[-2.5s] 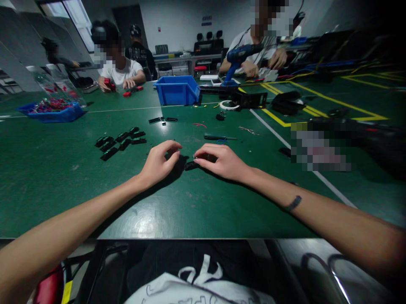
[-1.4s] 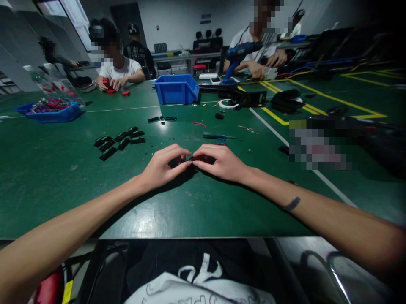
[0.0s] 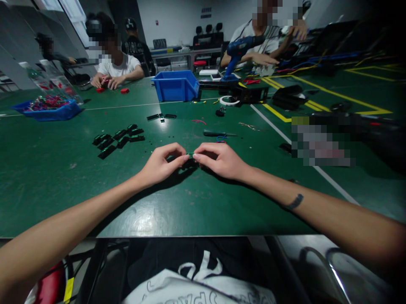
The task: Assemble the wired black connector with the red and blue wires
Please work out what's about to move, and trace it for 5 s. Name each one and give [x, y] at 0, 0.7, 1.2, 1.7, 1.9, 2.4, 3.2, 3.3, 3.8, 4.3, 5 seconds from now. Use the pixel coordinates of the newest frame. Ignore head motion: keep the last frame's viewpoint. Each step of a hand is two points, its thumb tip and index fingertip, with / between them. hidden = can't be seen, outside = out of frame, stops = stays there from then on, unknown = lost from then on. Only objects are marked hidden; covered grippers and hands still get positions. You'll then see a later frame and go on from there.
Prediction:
left hand: [190, 158]/[186, 160] [191, 163]/[187, 165] [190, 165]/[186, 167] [188, 163]/[185, 163] [189, 164]/[187, 161] [189, 162]/[187, 162] [190, 165]/[188, 163] stops
right hand: [195, 157]/[194, 161] [194, 162]/[194, 166] [195, 163]/[194, 167] [194, 159]/[195, 165] [194, 156]/[193, 160] [194, 159]/[191, 160] [196, 164]/[190, 163] stops

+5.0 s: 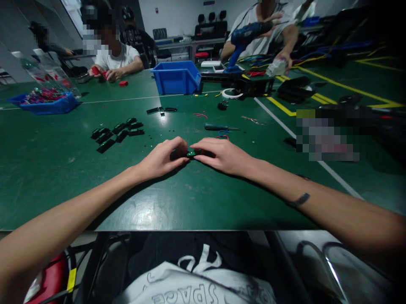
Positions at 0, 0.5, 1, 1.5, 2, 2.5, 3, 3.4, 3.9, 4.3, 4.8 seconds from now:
right hand: [197, 158]/[190, 151] [198, 157]/[192, 154] [198, 158]/[192, 154] [198, 158]/[192, 155] [197, 155]/[192, 154] [195, 153]/[192, 154] [196, 151]/[193, 153] [197, 149]/[194, 152] [198, 151]/[195, 153] [198, 154]/[194, 155] [197, 157]/[194, 157]

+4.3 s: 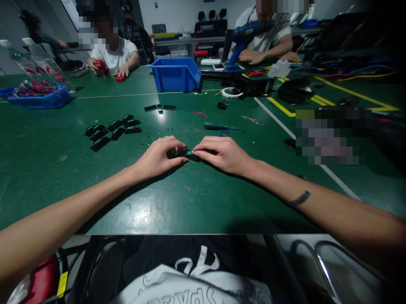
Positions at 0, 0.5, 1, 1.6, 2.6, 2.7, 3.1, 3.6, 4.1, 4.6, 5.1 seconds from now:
left hand: [188, 160]/[187, 153] [189, 161]/[186, 157] [188, 158]/[188, 157] [189, 158]/[188, 157] [184, 162]/[187, 159] [185, 163]/[185, 161] [187, 161]/[184, 163] [188, 160]/[183, 163] [189, 159]/[185, 162] [188, 160]/[185, 161] [188, 156]/[184, 159]
right hand: [197, 154]/[193, 155] [197, 157]/[193, 157] [196, 156]/[192, 156] [199, 164]/[194, 156] [198, 166]/[195, 156] [199, 166]/[196, 158] [197, 167]/[194, 155] [200, 170]/[194, 155] [200, 168]/[196, 163] [197, 162]/[196, 160] [193, 162]/[196, 163]

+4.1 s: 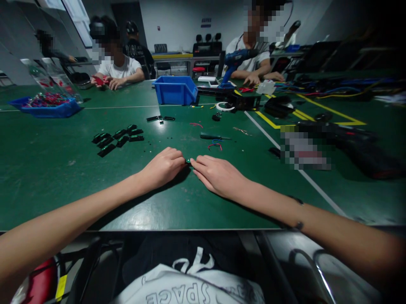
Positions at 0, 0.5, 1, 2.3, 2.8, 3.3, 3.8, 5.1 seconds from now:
small green circuit board: [188, 161] [188, 161] [188, 161] [184, 151] [183, 152] [188, 156] [190, 158] [189, 160]
black plastic connector housing: [188, 165] [188, 164] [188, 165] [183, 155] [182, 155] [186, 159] stops
left hand: [186, 164]/[183, 168] [186, 165]/[183, 166] [186, 162]/[182, 164] [181, 147]/[180, 160] [179, 148]/[179, 156] [184, 153]/[181, 161] [186, 156]/[182, 163] [186, 158]/[179, 167]
right hand: [196, 173]/[193, 168] [194, 167]/[193, 166] [190, 167]/[193, 168] [188, 154]/[185, 150] [181, 158]/[180, 151] [185, 160]/[180, 159] [186, 163]/[185, 166] [186, 164]/[181, 164]

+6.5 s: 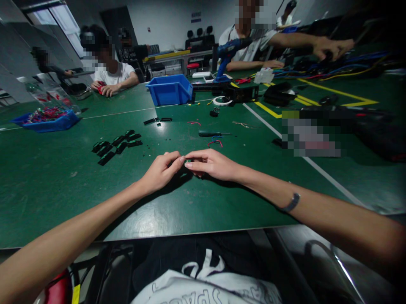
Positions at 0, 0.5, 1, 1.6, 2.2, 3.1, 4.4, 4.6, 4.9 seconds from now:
small green circuit board: [188, 161] [187, 161] [185, 165] stops
left hand: [185, 158]/[178, 171] [184, 156]/[178, 170] [184, 170]/[179, 172] [183, 174]/[174, 176] [184, 173]/[178, 177] stops
right hand: [186, 166]/[182, 169] [186, 166]/[181, 169] [185, 169]/[183, 172] [185, 175]/[182, 177] stops

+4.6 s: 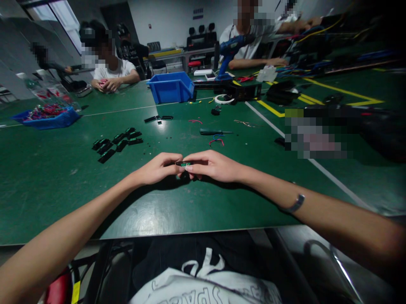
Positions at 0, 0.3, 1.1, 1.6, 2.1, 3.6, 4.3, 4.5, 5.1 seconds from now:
left hand: [185, 169]/[180, 175] [185, 168]/[181, 175] [185, 162]/[178, 174] [185, 162]/[178, 175] [186, 163]/[178, 175] [187, 163]/[180, 175] [185, 159]/[179, 172] [185, 164]/[180, 171] [185, 171]/[177, 172]

